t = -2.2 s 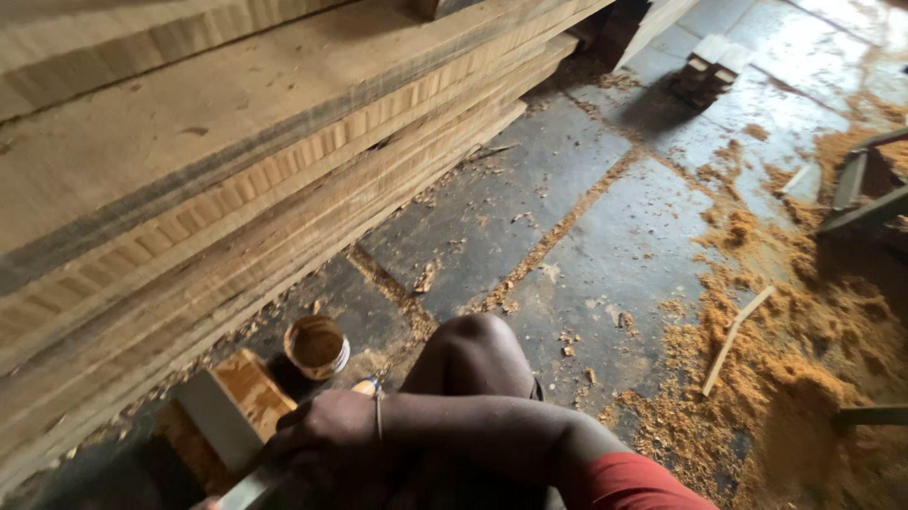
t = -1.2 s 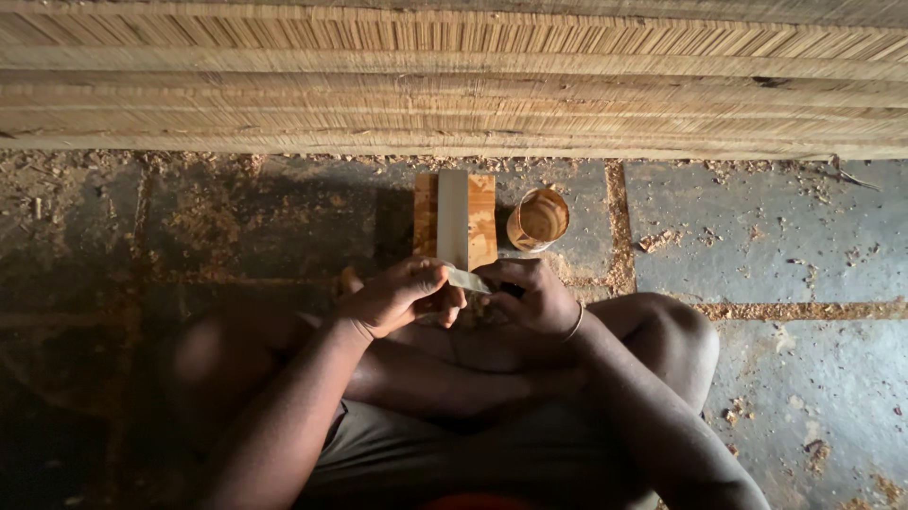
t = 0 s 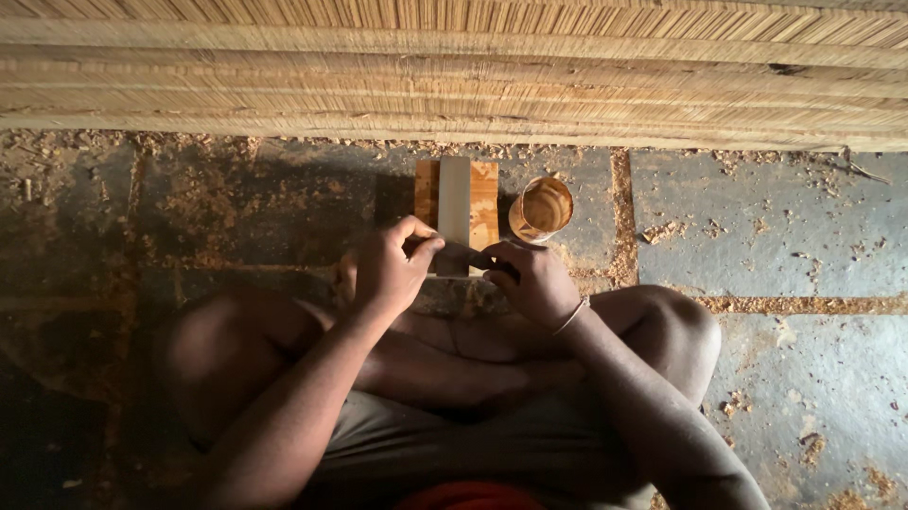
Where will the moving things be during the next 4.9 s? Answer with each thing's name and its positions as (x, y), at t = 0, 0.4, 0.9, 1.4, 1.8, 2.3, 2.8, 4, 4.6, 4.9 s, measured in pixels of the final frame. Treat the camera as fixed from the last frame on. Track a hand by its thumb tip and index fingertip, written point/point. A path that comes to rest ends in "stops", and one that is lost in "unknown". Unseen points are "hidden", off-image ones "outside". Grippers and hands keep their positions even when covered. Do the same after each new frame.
wooden-handled chisel: (494, 265) (493, 267) (496, 268) (528, 266) (528, 258) (523, 246) (528, 237) (528, 258) (536, 176) (534, 160)
left hand: (437, 245)/(427, 239) (440, 235)/(429, 231) (438, 237)/(430, 228) (449, 266)/(453, 246) (449, 306)/(447, 266) (461, 292)/(448, 243) (465, 299)/(447, 249) (470, 329)/(448, 271) (483, 245)/(455, 192) (486, 228)/(455, 174)
right hand: (487, 276)/(486, 258) (489, 280)/(486, 261) (491, 277)/(483, 252) (518, 263)/(490, 255) (503, 268)/(494, 255) (491, 252)/(494, 249) (488, 246)/(498, 243) (494, 271)/(492, 261) (498, 189)/(497, 178) (495, 177)/(500, 165)

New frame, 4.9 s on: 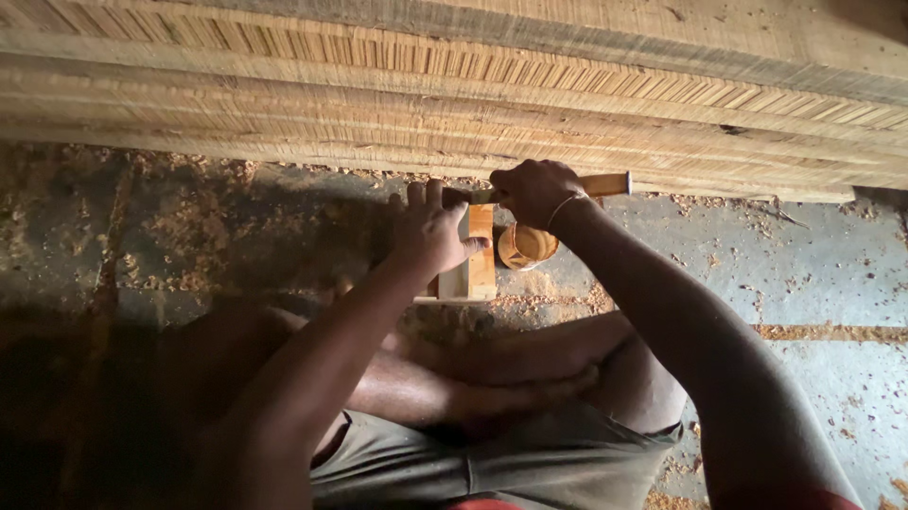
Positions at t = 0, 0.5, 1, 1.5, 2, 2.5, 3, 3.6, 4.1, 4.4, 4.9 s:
wooden-handled chisel: (533, 190) (536, 248) (533, 244) (537, 182) (537, 223) (531, 269) (534, 194) (533, 208) (527, 266) (525, 228) (527, 183)
left hand: (491, 249)/(459, 201) (486, 320)/(459, 266) (485, 318)/(456, 257) (492, 239)/(461, 190) (487, 297)/(459, 233) (488, 343)/(458, 286) (494, 270)/(455, 215) (485, 278)/(453, 220) (485, 340)/(451, 283) (480, 297)/(447, 243) (486, 254)/(452, 193)
right hand: (498, 204)/(502, 194) (501, 262)/(499, 251) (498, 256)/(497, 247) (502, 191)/(505, 186) (499, 233)/(503, 229) (499, 288)/(495, 274) (495, 213)/(496, 202) (495, 219)/(495, 212) (495, 278)/(490, 272) (487, 244)/(486, 233) (491, 196)/(489, 185)

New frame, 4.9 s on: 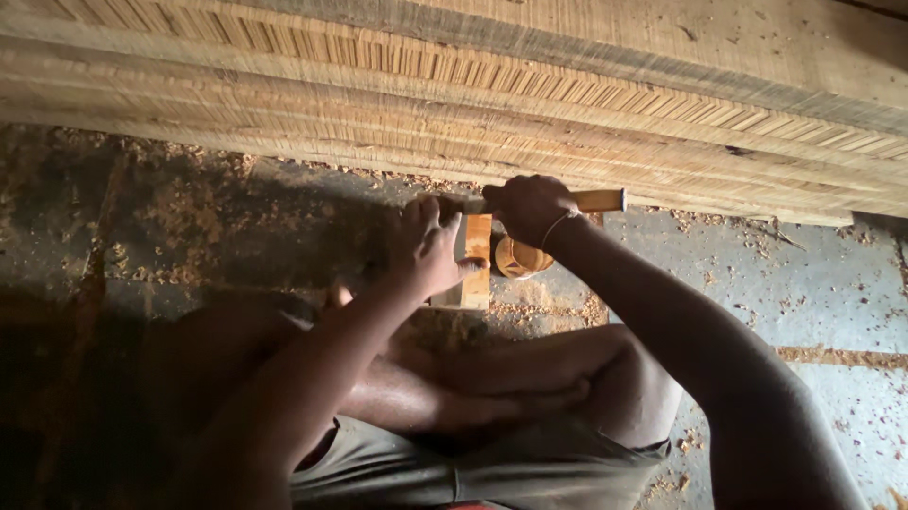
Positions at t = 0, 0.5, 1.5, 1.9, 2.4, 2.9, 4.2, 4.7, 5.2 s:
wooden-handled chisel: (531, 204) (520, 284) (525, 201) (519, 261) (518, 257) (517, 187) (521, 214) (522, 192) (523, 272)
left hand: (485, 273)/(454, 209) (473, 357)/(441, 292) (478, 263)/(446, 202) (469, 329)/(438, 269) (469, 329)/(436, 271) (472, 249)/(440, 191) (467, 287)/(443, 230) (474, 251)/(442, 200) (472, 345)/(442, 284)
right hand: (494, 215)/(492, 203) (484, 294)/(487, 289) (487, 213)/(491, 204) (481, 272)/(482, 265) (479, 271)/(476, 262) (478, 201)/(480, 189) (487, 235)/(483, 221) (483, 204)/(487, 193) (484, 286)/(479, 280)

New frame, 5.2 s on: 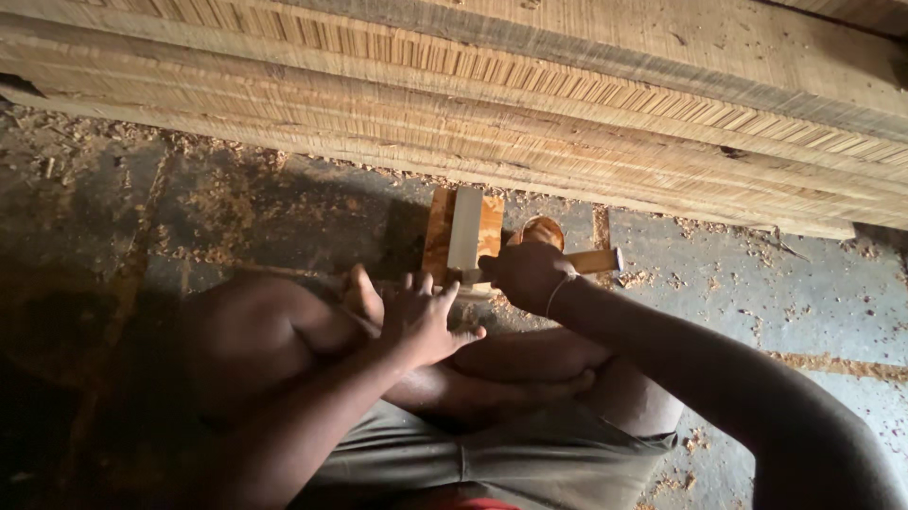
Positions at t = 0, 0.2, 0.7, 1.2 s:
left hand: (483, 336)/(455, 278) (481, 334)/(454, 276) (482, 313)/(456, 247) (480, 334)/(452, 270)

